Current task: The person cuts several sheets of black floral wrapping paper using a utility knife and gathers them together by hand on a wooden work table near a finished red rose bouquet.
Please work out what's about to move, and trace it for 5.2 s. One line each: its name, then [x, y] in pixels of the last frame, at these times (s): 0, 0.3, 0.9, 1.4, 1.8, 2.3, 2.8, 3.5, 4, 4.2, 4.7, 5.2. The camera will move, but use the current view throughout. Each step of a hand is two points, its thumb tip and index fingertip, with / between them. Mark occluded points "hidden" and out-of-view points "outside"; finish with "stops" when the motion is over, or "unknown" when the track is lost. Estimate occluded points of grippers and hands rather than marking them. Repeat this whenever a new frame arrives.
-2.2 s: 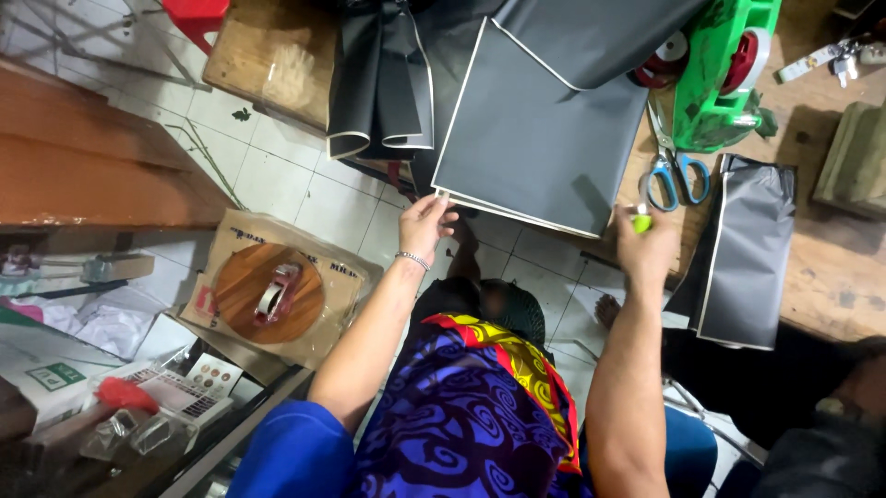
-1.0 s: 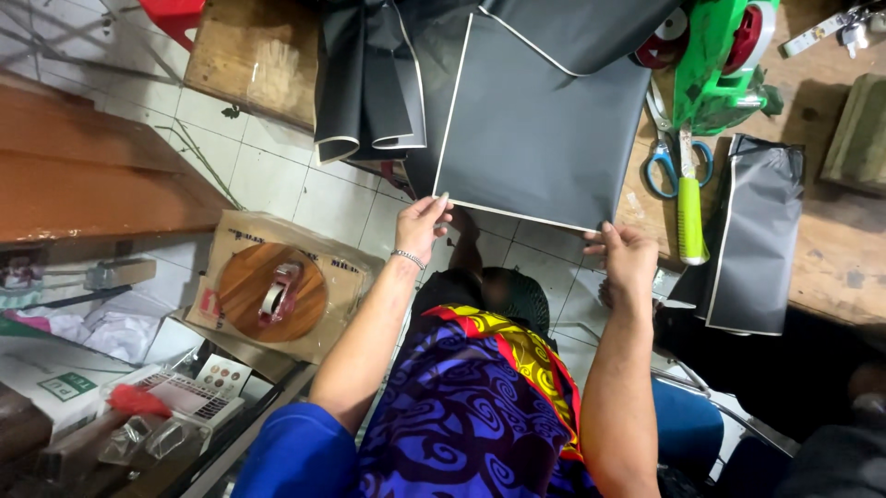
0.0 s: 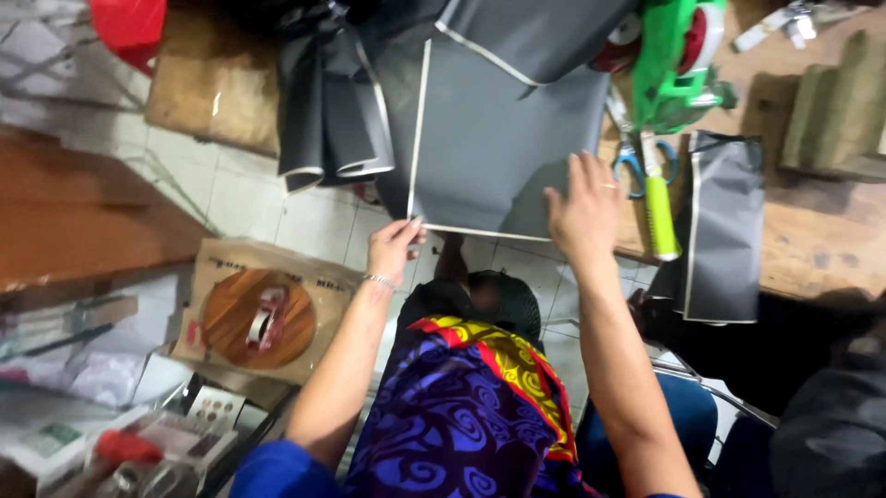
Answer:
green-handled utility knife: [658, 195] [658, 195] [658, 195] [658, 195] [658, 195] [658, 195] [658, 195] [658, 195] [652, 187] [656, 204] [626, 278] [595, 310]
folded black wrapping paper sheet: [505, 151] [491, 147] [485, 148] [475, 143] [473, 143] [479, 139] [485, 144] [491, 141] stops
left hand: [420, 222]/[421, 223] [409, 227]/[410, 228] [432, 237]/[405, 206] [572, 140]/[580, 112] [581, 122]/[580, 82] [584, 157]/[587, 72] [574, 170]/[585, 77] [566, 217]/[575, 119] [569, 226]/[579, 117] [565, 228]/[577, 117] [565, 231]/[576, 121] [563, 230]/[574, 123]
right hand: [551, 193]/[576, 160] [526, 188]/[562, 147] [515, 191]/[559, 146] [520, 191]/[557, 154] [519, 229]/[560, 180] [520, 261]/[562, 217] [523, 269]/[568, 220] [533, 274]/[562, 232] [641, 211]/[668, 187] [644, 233]/[669, 207] [614, 302]/[640, 280] [580, 336]/[604, 313]

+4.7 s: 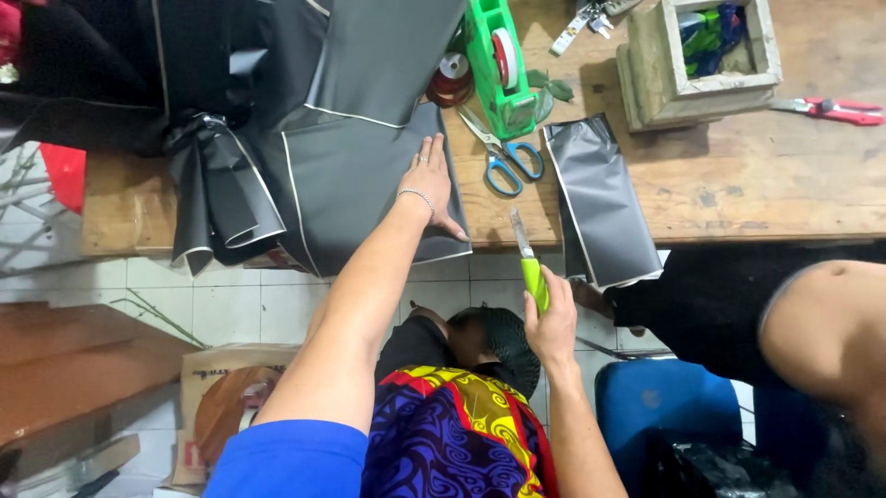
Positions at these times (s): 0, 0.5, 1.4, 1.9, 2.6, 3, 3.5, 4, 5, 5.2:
green-handled utility knife: [530, 268] [516, 307] [489, 301] [480, 284] [479, 283] [482, 286] [479, 275] [483, 279] [479, 272] [476, 261]
right hand: [529, 294]/[544, 266] [514, 336]/[526, 307] [488, 329]/[500, 302] [474, 313]/[492, 285] [474, 309]/[488, 281] [478, 311]/[491, 284] [476, 302]/[489, 275] [478, 304]/[491, 274] [479, 299]/[490, 269] [476, 289]/[486, 259]

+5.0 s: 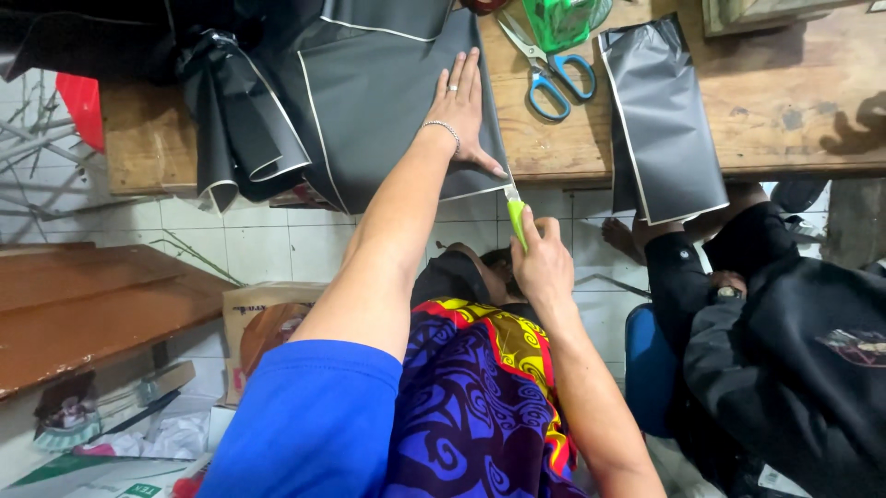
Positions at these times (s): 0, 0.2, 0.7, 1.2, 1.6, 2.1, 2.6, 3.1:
green-handled utility knife: [515, 212] [512, 200] [513, 198] [518, 197] [521, 195] [524, 196] [524, 190] [519, 183]
right hand: [514, 241]/[526, 209] [511, 230]/[523, 198] [511, 226]/[524, 194] [516, 226]/[528, 193] [522, 226]/[533, 192] [526, 225]/[536, 191] [526, 218]/[535, 183] [521, 211]/[531, 176]

